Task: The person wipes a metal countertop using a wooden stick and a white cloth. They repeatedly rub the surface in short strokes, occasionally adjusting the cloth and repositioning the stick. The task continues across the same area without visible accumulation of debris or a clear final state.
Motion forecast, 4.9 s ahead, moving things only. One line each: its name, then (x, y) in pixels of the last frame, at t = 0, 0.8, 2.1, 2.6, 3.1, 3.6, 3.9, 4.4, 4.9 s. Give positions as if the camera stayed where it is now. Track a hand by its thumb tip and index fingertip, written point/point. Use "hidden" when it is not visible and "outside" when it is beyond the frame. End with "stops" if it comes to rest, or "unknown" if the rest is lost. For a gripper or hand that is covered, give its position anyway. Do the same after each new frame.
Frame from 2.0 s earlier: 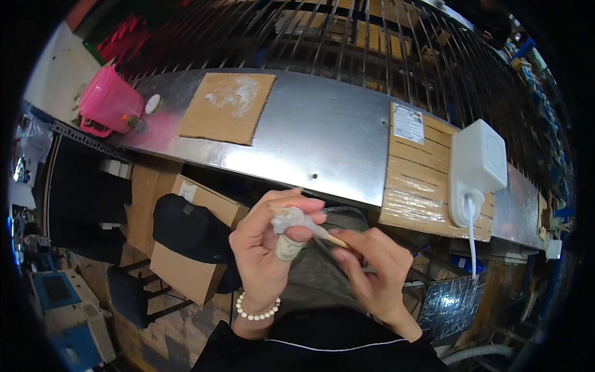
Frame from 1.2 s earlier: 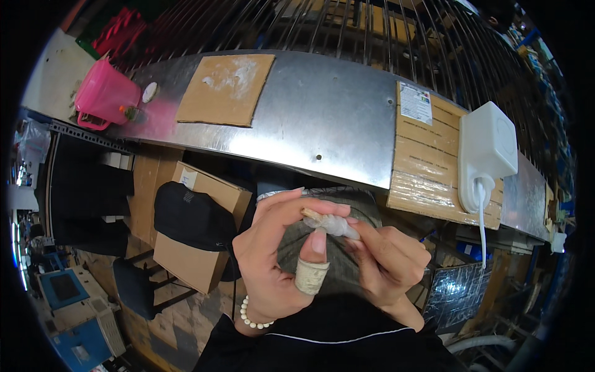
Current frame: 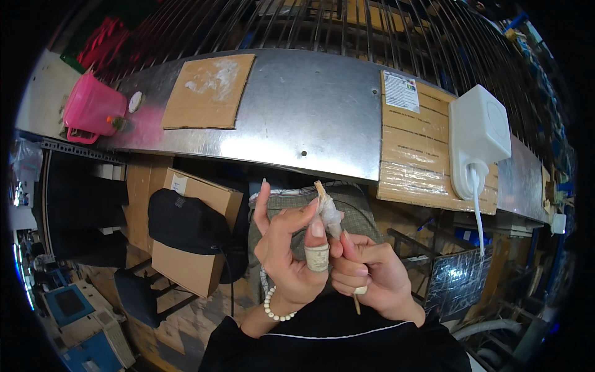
wooden stick with white wad: (337, 234) (334, 267) (329, 283) (329, 287) (331, 281) (322, 272) (326, 275) (324, 277) (321, 282)
left hand: (321, 220)/(317, 206) (337, 267)/(340, 225) (336, 260)/(339, 245) (335, 267)/(332, 256) (333, 262)/(334, 256) (325, 252)/(330, 244) (332, 257)/(333, 245) (327, 257)/(325, 256) (319, 268)/(324, 258)
right hand: (342, 234)/(332, 252) (348, 255)/(340, 251) (329, 276)/(335, 267) (331, 281)/(340, 278) (331, 270)/(328, 268) (328, 271)/(325, 249) (333, 273)/(329, 258) (327, 274)/(322, 260) (321, 274)/(315, 266)

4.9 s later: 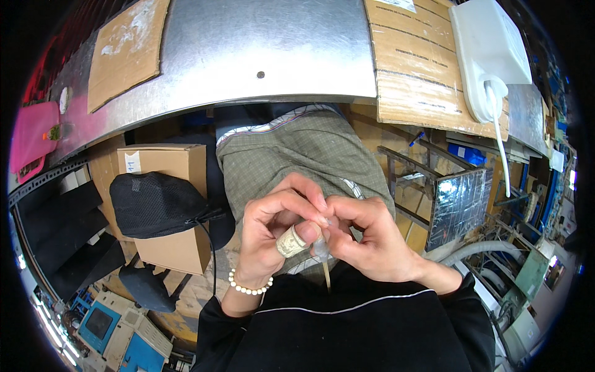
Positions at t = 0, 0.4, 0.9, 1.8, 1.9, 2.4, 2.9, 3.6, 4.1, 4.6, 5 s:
wooden stick with white wad: (322, 252) (327, 250) (319, 243) (320, 235) (319, 236) (317, 238) (317, 239) (317, 237) (313, 233) (313, 232) (324, 230)
left hand: (316, 238)/(320, 222) (323, 237)/(325, 217) (313, 222)/(312, 210) (319, 207)/(312, 198) (318, 207)/(311, 200) (316, 215)/(312, 204) (311, 213)/(313, 203) (316, 211)/(313, 202) (308, 215)/(308, 202) (300, 197)/(309, 190) (327, 200)/(331, 187)
right hand: (319, 237)/(309, 227) (319, 222)/(302, 226) (332, 237)/(316, 214) (321, 231)/(315, 208) (323, 233)/(320, 210) (326, 236)/(312, 219) (326, 234)/(308, 210) (327, 237)/(311, 209) (316, 225)/(308, 215) (322, 224)/(308, 203) (334, 216)/(330, 199)

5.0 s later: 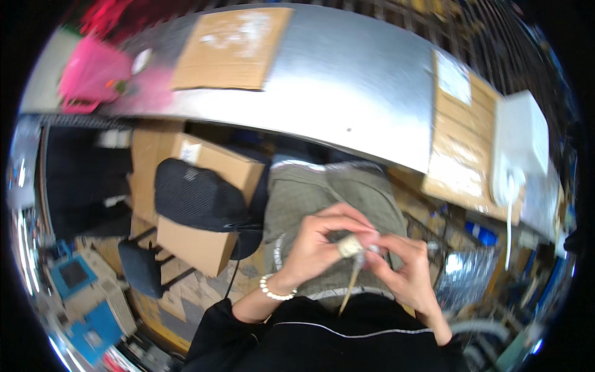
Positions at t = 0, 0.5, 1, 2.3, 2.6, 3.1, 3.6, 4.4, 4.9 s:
wooden stick with white wad: (357, 266) (367, 272) (364, 299) (333, 254) (353, 271) (345, 273) (337, 272) (356, 247) (369, 257)
small white clump: hidden hidden hidden (390, 224) (362, 161) (163, 15) (184, 20) (205, 26) (205, 26)
left hand: (367, 242)/(373, 233) (382, 250)/(398, 246) (387, 295)/(410, 284) (328, 212)/(348, 204) (364, 253)/(381, 221) (352, 271)/(376, 241) (341, 264)/(365, 246) (357, 243)/(354, 196) (369, 264)/(366, 216)
right hand: (368, 256)/(367, 242) (379, 262)/(373, 250) (381, 286)/(378, 276) (386, 229)/(384, 213) (364, 169)/(358, 147) (176, 13)/(163, 10) (212, 48)/(208, 23) (362, 232)/(364, 216) (378, 245)/(364, 236)

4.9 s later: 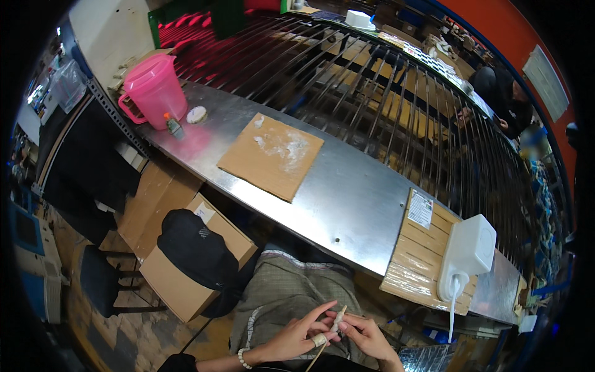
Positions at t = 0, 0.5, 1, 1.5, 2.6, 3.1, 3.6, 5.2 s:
wooden stick with white wad: (331, 333) (358, 303) (371, 299) (374, 298) (370, 296) (380, 307) (373, 302) (373, 306)
left hand: (331, 337)/(334, 302) (334, 328)/(338, 337) (347, 316)/(349, 325) (357, 321)/(349, 333) (344, 319)/(347, 332) (354, 329)/(357, 331) (353, 321)/(352, 318) (359, 320)/(361, 328)
right hand: (340, 325)/(329, 317) (364, 307)/(363, 285) (374, 304)/(365, 291) (372, 300)/(375, 297) (390, 287)/(374, 268) (399, 302)/(386, 279) (387, 295)/(377, 286) (384, 304)/(370, 299)

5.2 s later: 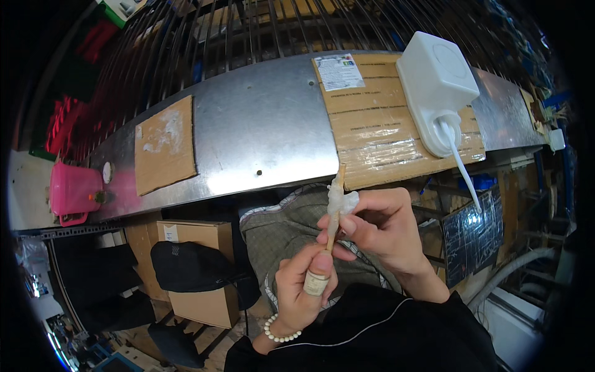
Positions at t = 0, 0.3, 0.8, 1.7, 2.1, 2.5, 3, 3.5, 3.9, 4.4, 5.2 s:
wooden stick with white wad: (333, 226) (328, 224) (316, 221) (314, 224) (307, 219) (308, 219) (306, 217) (327, 220) (301, 218) (340, 205) (293, 214)
left hand: (322, 255)/(345, 253) (302, 244)/(332, 271) (291, 245)/(335, 262) (295, 240)/(299, 270) (283, 247)/(325, 267) (287, 249)/(332, 270) (292, 245)/(331, 261) (327, 248)/(347, 255) (286, 245)/(329, 257) (292, 232)/(272, 206) (295, 222)/(291, 205)
right hand: (337, 222)/(322, 221) (334, 215)/(315, 220) (323, 224)/(306, 219) (320, 219)/(307, 225) (314, 234)/(301, 226) (318, 229)/(307, 222) (321, 230)/(303, 222) (335, 215)/(322, 212) (324, 223)/(307, 219) (344, 204)/(324, 212) (320, 230)/(312, 214)

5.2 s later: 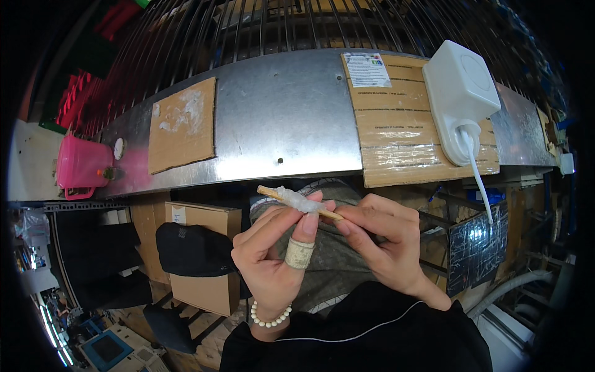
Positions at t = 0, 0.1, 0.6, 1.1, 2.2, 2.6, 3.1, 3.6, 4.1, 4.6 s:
wooden stick with white wad: (314, 208) (314, 209) (315, 207) (317, 203) (347, 190) (344, 190) (332, 185) (317, 192) (320, 202) (323, 194)
left hand: (316, 217)/(314, 199) (317, 215)/(312, 198) (318, 220)/(313, 200) (321, 212)/(313, 197) (252, 181)/(244, 171) (146, 120)/(144, 116) (159, 136)/(157, 113) (330, 215)/(317, 186) (318, 216)/(319, 196) (321, 204)/(310, 189)
right hand: (339, 227)/(332, 210) (338, 227)/(333, 207) (338, 228)/(333, 210) (337, 225)/(332, 207) (360, 210)/(340, 223) (356, 206)/(338, 221) (347, 206)/(325, 214) (338, 222)/(320, 214) (339, 225)/(319, 219) (346, 217)/(320, 225)

